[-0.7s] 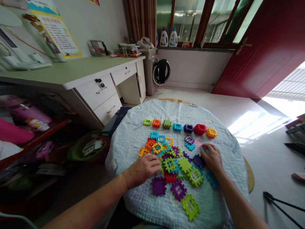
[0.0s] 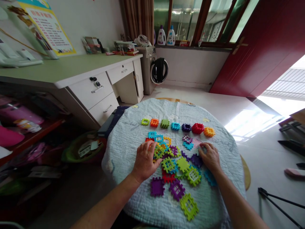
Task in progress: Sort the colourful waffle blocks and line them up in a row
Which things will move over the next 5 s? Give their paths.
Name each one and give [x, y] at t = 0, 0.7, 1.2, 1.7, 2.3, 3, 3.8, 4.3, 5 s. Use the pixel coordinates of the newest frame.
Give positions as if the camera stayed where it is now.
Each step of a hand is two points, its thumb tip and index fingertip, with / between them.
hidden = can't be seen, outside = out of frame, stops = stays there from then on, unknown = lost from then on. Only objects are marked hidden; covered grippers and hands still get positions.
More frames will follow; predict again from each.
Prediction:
green window waffle block: [168, 165] [171, 166] [170, 169] [161, 155] [162, 154] [162, 150] [167, 122] stops
left hand: [160, 159]/[158, 144] [174, 173]/[172, 160] [171, 179]/[171, 163] [159, 161]/[161, 146] [161, 161]/[163, 145] [158, 156]/[162, 140] [163, 126]/[168, 118] [162, 127]/[167, 120] [142, 135]/[141, 130]

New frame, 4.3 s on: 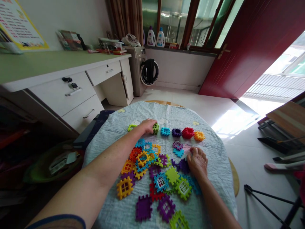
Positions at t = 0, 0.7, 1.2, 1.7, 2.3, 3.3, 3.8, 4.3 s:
purple window waffle block: [178, 146] [178, 146] [178, 146] [173, 154] [172, 153] stops
left hand: [151, 133]/[157, 126] [128, 144]/[126, 139] [139, 149]/[139, 144] [129, 149]/[130, 145] [127, 151]/[128, 146] stops
right hand: [190, 155]/[190, 151] [193, 153]/[191, 151] [186, 150]/[185, 145] [185, 154]/[181, 151] [173, 153]/[176, 147] [163, 172]/[158, 160] [172, 156]/[174, 148] [171, 157]/[173, 142]

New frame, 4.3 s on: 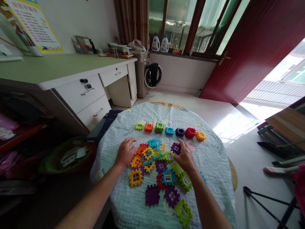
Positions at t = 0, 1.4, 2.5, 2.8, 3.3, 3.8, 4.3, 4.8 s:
purple window waffle block: [176, 148] [129, 126] stops
left hand: [135, 145]/[137, 142] [127, 131]/[129, 124] [126, 130]/[131, 124] [126, 129]/[131, 125] [127, 129]/[132, 124] [126, 128]/[131, 124] [124, 128]/[131, 117] [139, 152]/[139, 147]
right hand: [176, 153]/[177, 140] [202, 158]/[204, 154] stops

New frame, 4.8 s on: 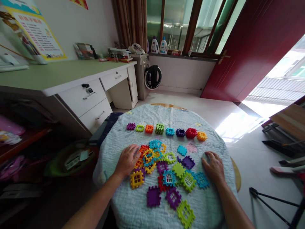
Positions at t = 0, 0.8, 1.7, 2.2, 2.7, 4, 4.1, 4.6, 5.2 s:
solid lime waffle block: [179, 170] [179, 170] [177, 169] [189, 179] [188, 180] [189, 179] [188, 179] [190, 177] [176, 163]
right hand: [203, 157]/[205, 153] [204, 158]/[205, 153] [177, 175]/[176, 167] [189, 185]/[188, 171] [190, 186]/[187, 172] [189, 186]/[187, 169] [188, 185]/[187, 169] [189, 182]/[188, 166] [176, 168]/[175, 152]

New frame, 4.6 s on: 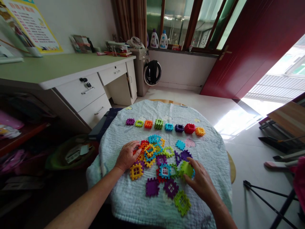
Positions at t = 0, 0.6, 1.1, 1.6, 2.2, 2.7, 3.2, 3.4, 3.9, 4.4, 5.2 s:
solid lime waffle block: [187, 169] [174, 156] [145, 126] [138, 122] stops
right hand: [186, 174]/[186, 159] [174, 161]/[173, 146] [144, 130]/[144, 121] [138, 124]/[138, 119] [139, 125]/[138, 119] [138, 125]/[138, 118] [145, 118]/[148, 109] [168, 130]/[171, 122] [199, 150]/[200, 147] stops

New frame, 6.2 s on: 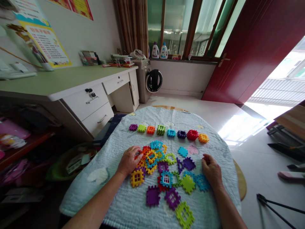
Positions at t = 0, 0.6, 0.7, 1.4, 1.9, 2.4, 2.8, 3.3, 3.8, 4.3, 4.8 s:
left hand: [141, 154]/[141, 152] [141, 154]/[141, 153] [141, 154]/[141, 152] [142, 156]/[143, 154] [144, 160]/[144, 158] stops

